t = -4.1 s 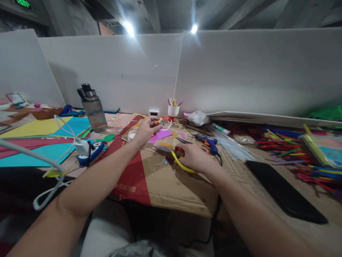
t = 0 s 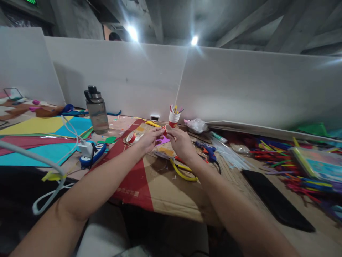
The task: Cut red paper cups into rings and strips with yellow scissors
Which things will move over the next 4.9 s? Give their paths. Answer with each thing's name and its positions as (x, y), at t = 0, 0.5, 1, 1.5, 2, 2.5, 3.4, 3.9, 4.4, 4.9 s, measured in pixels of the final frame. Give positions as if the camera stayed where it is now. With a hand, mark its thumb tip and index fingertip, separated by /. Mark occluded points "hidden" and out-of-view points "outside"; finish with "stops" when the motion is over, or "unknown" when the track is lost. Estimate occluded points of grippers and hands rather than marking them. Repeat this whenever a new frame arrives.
yellow-handled scissors: (177, 166) (175, 164) (187, 153) (191, 135) (187, 140) (178, 144) (175, 148) stops
red paper cup ring: (165, 131) (158, 126) (161, 119) (176, 135) (174, 144) (160, 131) stops
left hand: (167, 129)/(163, 131) (159, 123)/(158, 125) (164, 126)/(161, 126) (177, 138)/(176, 139) (179, 143)/(177, 139) (168, 127)/(162, 129) (165, 127)/(161, 128) stops
right hand: (167, 135)/(163, 136) (183, 169)/(179, 160) (185, 160)/(181, 145) (178, 132)/(184, 127) (173, 140)/(178, 134) (170, 144)/(175, 136) (174, 149)/(171, 145) (176, 149)/(172, 147) (176, 149)/(172, 148) (175, 149)/(171, 142)

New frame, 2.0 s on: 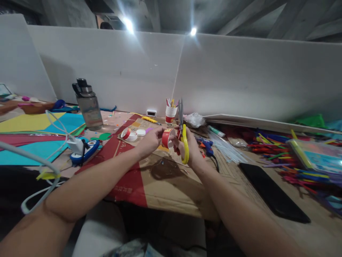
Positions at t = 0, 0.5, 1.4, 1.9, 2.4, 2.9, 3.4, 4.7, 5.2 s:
yellow-handled scissors: (183, 134) (174, 139) (171, 143) stops
red paper cup ring: (168, 138) (154, 126) (153, 127) (153, 127) (152, 125) stops
left hand: (173, 138)/(171, 134) (162, 121)/(156, 123) (158, 121)/(155, 122) (159, 120)/(155, 121) (159, 120)/(156, 122) (157, 119)/(153, 121) (160, 121)/(151, 125) (160, 123)/(155, 126) (159, 123)/(155, 124)
right hand: (168, 135)/(173, 129) (165, 139)/(170, 131) (169, 144)/(166, 140) (171, 145)/(167, 142) (171, 144)/(167, 143) (170, 144)/(166, 137) (170, 145)/(166, 138) (171, 145)/(167, 140) (170, 145)/(166, 136)

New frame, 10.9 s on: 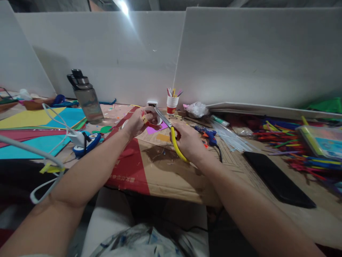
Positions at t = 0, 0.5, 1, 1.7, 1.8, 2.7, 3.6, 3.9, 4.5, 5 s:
yellow-handled scissors: (173, 134) (173, 134) (173, 134) (173, 134) (173, 134) hidden (187, 125) (187, 128) (182, 134) (180, 137)
red paper cup ring: (151, 118) (154, 120) (151, 119) (149, 117) (148, 117) (153, 120) (160, 127) (169, 126) (177, 129) (175, 131)
left hand: (160, 114)/(157, 116) (162, 116)/(157, 116) (162, 117)/(159, 118) (160, 113)/(156, 117) (159, 113)/(156, 117) (161, 117)/(156, 116) (166, 116)/(165, 122) (168, 121)/(168, 123) (171, 122)/(170, 127) (173, 125)/(170, 129)

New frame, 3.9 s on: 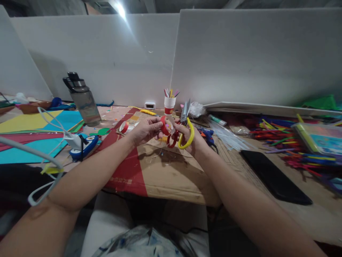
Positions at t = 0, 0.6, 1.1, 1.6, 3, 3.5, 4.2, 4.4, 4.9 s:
yellow-handled scissors: (183, 128) (179, 135) (177, 138) (176, 132) (172, 135) stops
red paper cup ring: (166, 126) (173, 129) (172, 132) (172, 138) (150, 121) stops
left hand: (164, 122)/(165, 124) (168, 123)/(167, 127) (170, 126)/(167, 130) (154, 120)/(151, 121) (159, 115)/(153, 117) (154, 111)/(149, 110) (155, 111)/(152, 114) stops
right hand: (173, 124)/(176, 122) (166, 133)/(168, 132) (165, 139)/(168, 136) (167, 124)/(169, 128) (167, 132)/(167, 130) (167, 134)/(165, 132) stops

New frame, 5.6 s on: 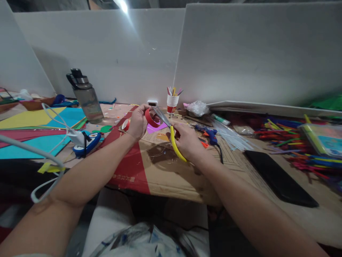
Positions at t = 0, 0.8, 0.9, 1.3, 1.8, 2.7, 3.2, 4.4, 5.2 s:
yellow-handled scissors: (172, 133) (172, 133) (173, 133) (172, 132) (173, 133) (172, 133) (172, 133) (172, 133) (185, 125)
red paper cup ring: (153, 117) (150, 115) (150, 115) (149, 114) (151, 117) (151, 118) (150, 118) (151, 116) (162, 121)
left hand: (158, 108)/(152, 111) (157, 109)/(153, 113) (156, 109)/(153, 114) (155, 108)/(152, 111) (158, 110)/(156, 112) (159, 111)/(156, 113) (159, 112)/(156, 115) (159, 111)/(155, 115) (166, 127)/(163, 125)
right hand: (169, 134)/(168, 128) (171, 134)/(168, 131) (171, 134)/(168, 131) (170, 134)/(168, 129) (171, 134)/(168, 128) (170, 135)/(168, 126) (173, 134)/(169, 128) (171, 134)/(169, 130) (172, 127)/(177, 118)

